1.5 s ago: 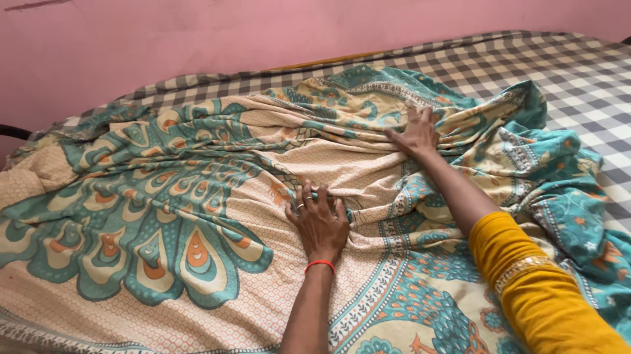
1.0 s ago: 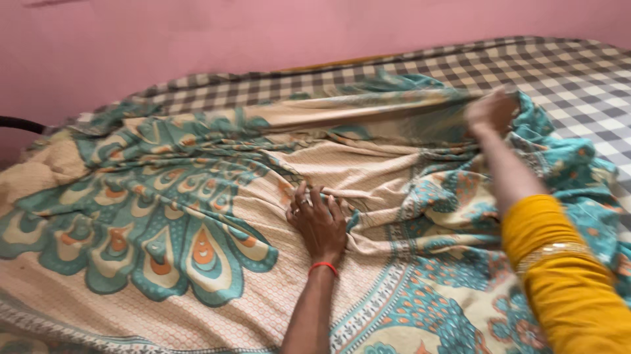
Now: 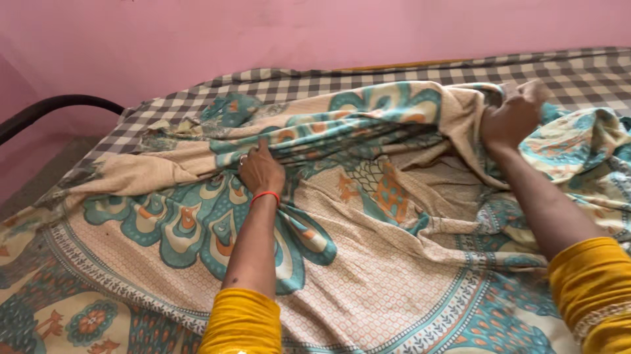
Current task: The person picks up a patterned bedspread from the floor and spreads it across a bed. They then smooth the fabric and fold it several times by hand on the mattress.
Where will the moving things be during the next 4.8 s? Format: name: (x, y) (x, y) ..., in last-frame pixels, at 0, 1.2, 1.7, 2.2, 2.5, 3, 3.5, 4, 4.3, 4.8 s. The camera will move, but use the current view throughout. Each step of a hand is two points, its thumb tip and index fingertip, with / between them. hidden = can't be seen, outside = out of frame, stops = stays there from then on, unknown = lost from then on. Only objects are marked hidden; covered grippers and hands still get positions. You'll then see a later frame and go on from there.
teal and cream peacock-patterned bedspread: (325, 221) (321, 229) (322, 231) (329, 240) (338, 269) (337, 283) (330, 289) (331, 285) (327, 289) (311, 315)
left hand: (271, 159)/(263, 145) (265, 144)/(270, 131) (253, 142)/(258, 135) (142, 144)/(137, 141) (175, 213)/(166, 213) (177, 244)/(183, 239) (188, 228)/(186, 228) (221, 196)/(215, 196) (204, 170)/(206, 173) (173, 282)/(165, 281)
right hand: (488, 101)/(492, 100) (424, 197)/(416, 187) (413, 191)/(411, 176) (486, 150)/(492, 146) (497, 178)/(507, 184) (527, 195)/(522, 196) (525, 195)/(515, 207) (490, 202)/(497, 194) (355, 209)/(356, 206) (353, 256)/(358, 253)

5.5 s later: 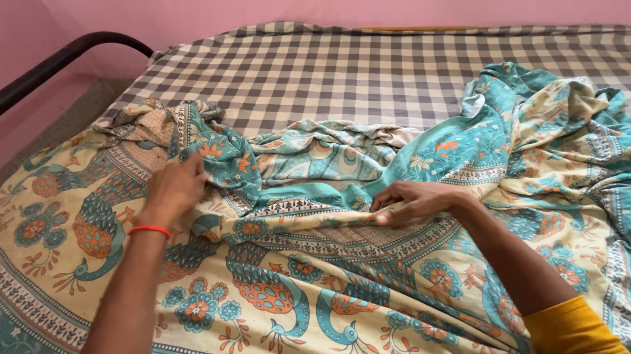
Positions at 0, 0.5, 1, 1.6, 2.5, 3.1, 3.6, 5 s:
teal and cream peacock-patterned bedspread: (330, 236) (330, 230) (327, 220) (316, 164) (342, 176) (351, 166) (353, 159) (380, 192)
left hand: (212, 184)/(207, 167) (170, 147)/(167, 132) (92, 166)/(98, 164) outside (253, 91)/(240, 88) (230, 31)/(222, 32) (263, 107)/(267, 92) (395, 181)/(373, 155)
right hand: (381, 225)/(377, 218) (431, 175)/(423, 168) (451, 183)/(451, 171) (448, 39)/(459, 17) (372, 139)/(384, 116) (390, 116)/(401, 91) (422, 45)/(422, 40) (441, 185)/(449, 159)

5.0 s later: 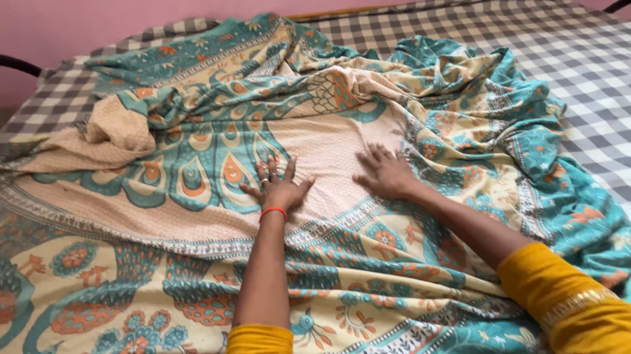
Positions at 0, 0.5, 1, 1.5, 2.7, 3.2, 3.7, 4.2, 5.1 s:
teal and cream peacock-patterned bedspread: (306, 192) (319, 195) (316, 205) (283, 207) (308, 188) (330, 180) (339, 174) (340, 167) (357, 165)
left hand: (314, 179)/(293, 158) (318, 173)/(298, 155) (315, 172)/(296, 161) (302, 208)/(294, 202) (300, 196)/(293, 194) (294, 192)/(290, 187) (581, 269)/(547, 239) outside (553, 234)/(540, 167)
right hand: (358, 174)/(363, 149) (364, 181)/(365, 156) (364, 180)/(364, 155) (358, 182)/(359, 156) (360, 186)/(362, 160) (435, 173)/(433, 173) (558, 162)/(577, 158) outside (606, 159)/(616, 157)

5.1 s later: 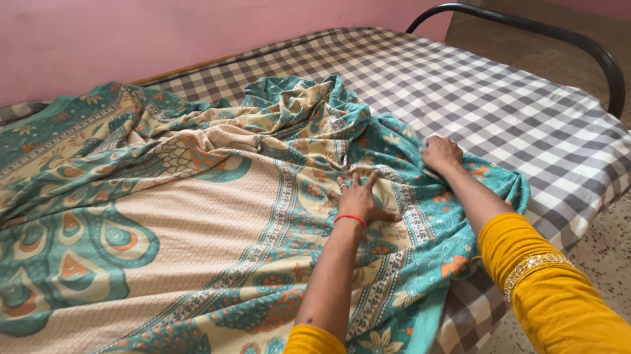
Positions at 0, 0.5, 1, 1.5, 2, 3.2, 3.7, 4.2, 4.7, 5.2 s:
teal and cream peacock-patterned bedspread: (232, 211) (237, 212) (229, 215) (238, 205) (205, 238) (210, 254) (210, 241) (207, 242) (149, 287) (78, 267)
left hand: (397, 222)/(375, 170) (381, 206)/(353, 173) (357, 197)/(346, 179) (354, 181)/(345, 178) (233, 218)/(221, 215) (213, 239)/(187, 223) (210, 229)/(186, 219) (218, 230)/(204, 214) (95, 276)/(80, 266) outside
right hand: (421, 150)/(428, 146) (408, 151)/(416, 141) (386, 176)/(395, 157) (396, 170)/(404, 151) (395, 176)/(401, 156) (300, 191)/(323, 173) (249, 226)/(246, 205) (238, 212)/(242, 193) (185, 219)/(185, 214) outside

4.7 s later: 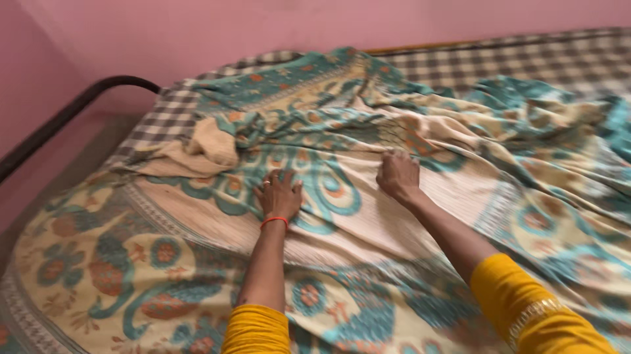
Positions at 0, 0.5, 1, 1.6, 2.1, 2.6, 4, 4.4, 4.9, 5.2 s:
teal and cream peacock-patterned bedspread: (330, 211) (289, 172) (264, 169) (266, 173) (267, 173) (260, 188) (311, 212) (307, 212) (312, 210) (317, 216)
left hand: (299, 184)/(291, 172) (231, 163)/(229, 157) (172, 173)/(149, 161) (149, 167)/(149, 165) (133, 182)/(134, 185) (131, 186)/(132, 188) (281, 199)/(284, 192) (219, 134)/(221, 134) (208, 180)/(212, 150) (223, 183)/(222, 181)
right hand: (378, 167)/(377, 162) (250, 131)/(252, 116) (276, 105)/(279, 103) (314, 66)/(313, 71) (372, 74)/(378, 75) (311, 121)/(323, 106) (326, 132)/(322, 124) (307, 155)/(304, 144) (238, 164)/(235, 161) (255, 183)/(257, 172)

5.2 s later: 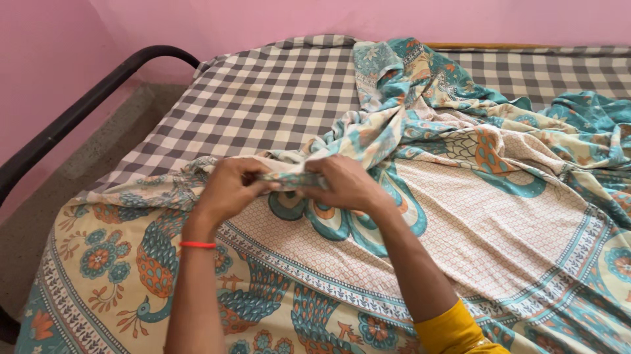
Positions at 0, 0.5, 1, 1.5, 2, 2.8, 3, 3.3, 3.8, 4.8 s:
teal and cream peacock-patterned bedspread: (375, 231) (372, 223) (368, 224) (322, 226) (313, 237) (304, 229) (313, 230) (330, 242) (338, 244) (377, 238)
left hand: (271, 182)/(269, 179) (186, 198)/(191, 175) (286, 203)/(281, 190) (258, 205)/(258, 188) (184, 210)/(177, 204) (186, 223)/(161, 208) (218, 221)/(193, 205) (211, 245)/(186, 229) (145, 262)/(132, 257) (218, 246)/(206, 238)
right hand: (306, 186)/(309, 173) (290, 196)/(285, 191) (308, 185)/(305, 177) (334, 151)/(334, 139) (358, 154)/(347, 132) (302, 75)/(301, 72) (327, 80)/(324, 72) (313, 132)/(298, 118) (174, 244)/(156, 224) (302, 127)/(296, 117)

